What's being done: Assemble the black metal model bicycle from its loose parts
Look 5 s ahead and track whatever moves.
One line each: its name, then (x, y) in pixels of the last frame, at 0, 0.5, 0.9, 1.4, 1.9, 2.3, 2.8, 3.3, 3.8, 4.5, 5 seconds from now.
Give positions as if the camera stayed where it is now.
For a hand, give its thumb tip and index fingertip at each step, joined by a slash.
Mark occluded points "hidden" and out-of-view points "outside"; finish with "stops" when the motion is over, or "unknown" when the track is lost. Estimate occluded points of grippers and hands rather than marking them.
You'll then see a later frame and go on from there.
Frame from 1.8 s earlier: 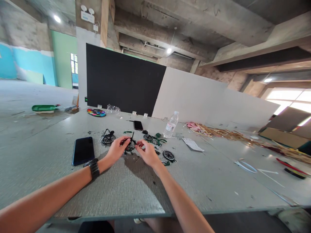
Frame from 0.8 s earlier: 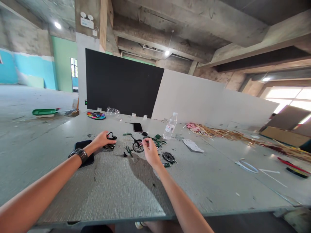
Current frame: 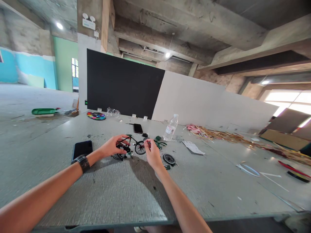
black model bicycle frame with rear wheel: (122, 149) (122, 149) (121, 151) (119, 153) (118, 152) (119, 153) (120, 153) (119, 154) (122, 157) (115, 147) (112, 151)
black spoked model front wheel: (140, 148) (140, 146) (139, 146) (138, 147) (138, 147) (139, 147) (140, 143) (140, 144) (138, 145) (130, 137) (128, 143)
left hand: (127, 153)/(129, 139) (128, 152)/(130, 138) (127, 151)/(131, 140) (126, 152)/(131, 145) (127, 150)/(130, 146) (129, 147)/(132, 145) (128, 141)/(130, 140) (128, 139)/(130, 144) (132, 146)/(132, 149) (126, 139)/(126, 139) (124, 141)/(127, 138)
right hand: (145, 141)/(144, 143) (144, 142)/(144, 142) (139, 150)/(136, 149) (135, 154)/(133, 151) (135, 153)/(133, 151) (134, 153)/(134, 151) (141, 142)/(144, 137) (139, 144)/(139, 146) (139, 142)/(137, 143) (134, 134)/(132, 143) (130, 141)/(127, 143)

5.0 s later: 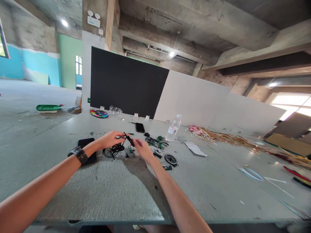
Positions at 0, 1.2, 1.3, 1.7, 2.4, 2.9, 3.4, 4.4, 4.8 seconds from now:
black model bicycle frame with rear wheel: (115, 149) (115, 152) (116, 153) (117, 153) (114, 156) (115, 154) (113, 154) (108, 138) (110, 148)
black spoked model front wheel: (131, 141) (131, 145) (132, 145) (133, 145) (149, 142) stops
left hand: (127, 140)/(130, 137) (128, 143)/(132, 143) (128, 142)/(132, 142) (130, 143)/(133, 142) (131, 146)/(132, 145) (130, 143)/(131, 141) (129, 145)/(131, 142) (118, 127)/(120, 125) (123, 137)/(126, 136)
right hand: (132, 140)/(130, 142) (126, 147)/(127, 138) (127, 148)/(128, 138) (129, 147)/(129, 138) (147, 141)/(145, 141) (141, 144)/(139, 144) (161, 138)/(158, 135) (127, 156)/(125, 153) (157, 136)/(155, 136)

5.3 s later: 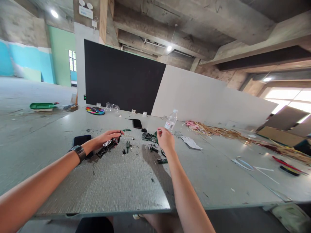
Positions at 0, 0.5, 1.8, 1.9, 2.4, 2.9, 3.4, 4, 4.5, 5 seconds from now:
tiny silver bicycle part: (133, 138) (133, 138) hidden hidden (134, 137) (131, 134) (128, 135) stops
left hand: (122, 134)/(124, 134) (122, 133)/(124, 133) (123, 134)/(124, 133) (123, 134)/(124, 134) (123, 136)/(126, 135) (127, 139)/(130, 138) stops
right hand: (158, 131)/(157, 130) (155, 143)/(154, 143) (137, 143)/(135, 141) (138, 143)/(136, 142) (138, 138)/(134, 138) (133, 137)/(130, 135) (131, 137)/(129, 135) (127, 137)/(127, 135) (128, 138)/(126, 136) (131, 136)/(125, 136)

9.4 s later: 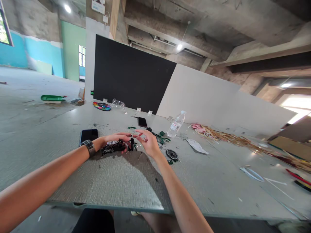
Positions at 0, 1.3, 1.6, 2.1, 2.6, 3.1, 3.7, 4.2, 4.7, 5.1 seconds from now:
right hand: (135, 137)/(134, 131) (141, 136)/(142, 131) (153, 136)/(152, 136) (154, 148)/(151, 149) (158, 152)/(154, 151) stops

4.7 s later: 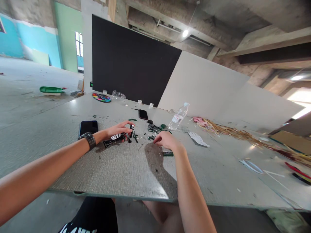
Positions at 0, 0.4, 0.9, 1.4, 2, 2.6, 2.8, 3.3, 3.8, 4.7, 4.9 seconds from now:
right hand: (158, 144)/(153, 144) (158, 144)/(153, 144) (157, 144)/(152, 144) (154, 143)/(149, 144) (149, 144)/(146, 144) (149, 143)/(146, 143) (150, 138)/(147, 140) (150, 133)/(148, 134) (158, 144)/(153, 143) (155, 144)/(150, 144) (155, 144)/(150, 143)

